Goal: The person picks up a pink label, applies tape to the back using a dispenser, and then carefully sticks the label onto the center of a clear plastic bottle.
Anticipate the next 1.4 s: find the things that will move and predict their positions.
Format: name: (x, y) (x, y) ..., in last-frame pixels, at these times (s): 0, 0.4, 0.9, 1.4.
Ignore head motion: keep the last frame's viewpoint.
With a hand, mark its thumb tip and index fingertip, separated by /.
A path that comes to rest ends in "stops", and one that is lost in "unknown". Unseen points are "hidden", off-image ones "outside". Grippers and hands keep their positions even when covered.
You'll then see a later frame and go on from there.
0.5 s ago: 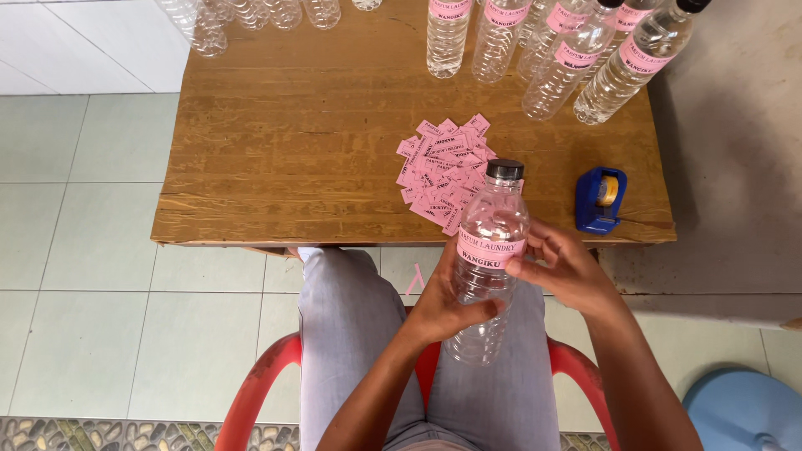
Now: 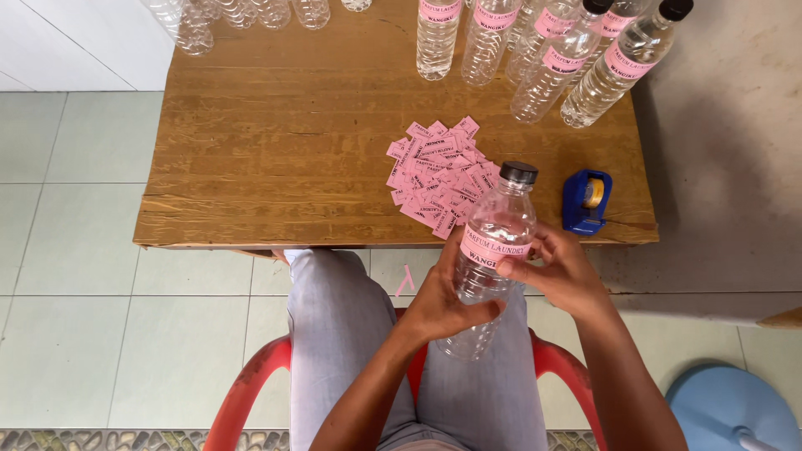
clear plastic bottle with black cap and pink label: (491, 259) (495, 255) (482, 259) (464, 267)
left hand: (503, 308)/(488, 227) (504, 300)/(487, 220) (494, 304)/(470, 221) (479, 261)/(453, 194)
right hand: (493, 268)/(498, 235) (494, 257)/(490, 222) (492, 255)/(486, 232) (459, 284)/(467, 238)

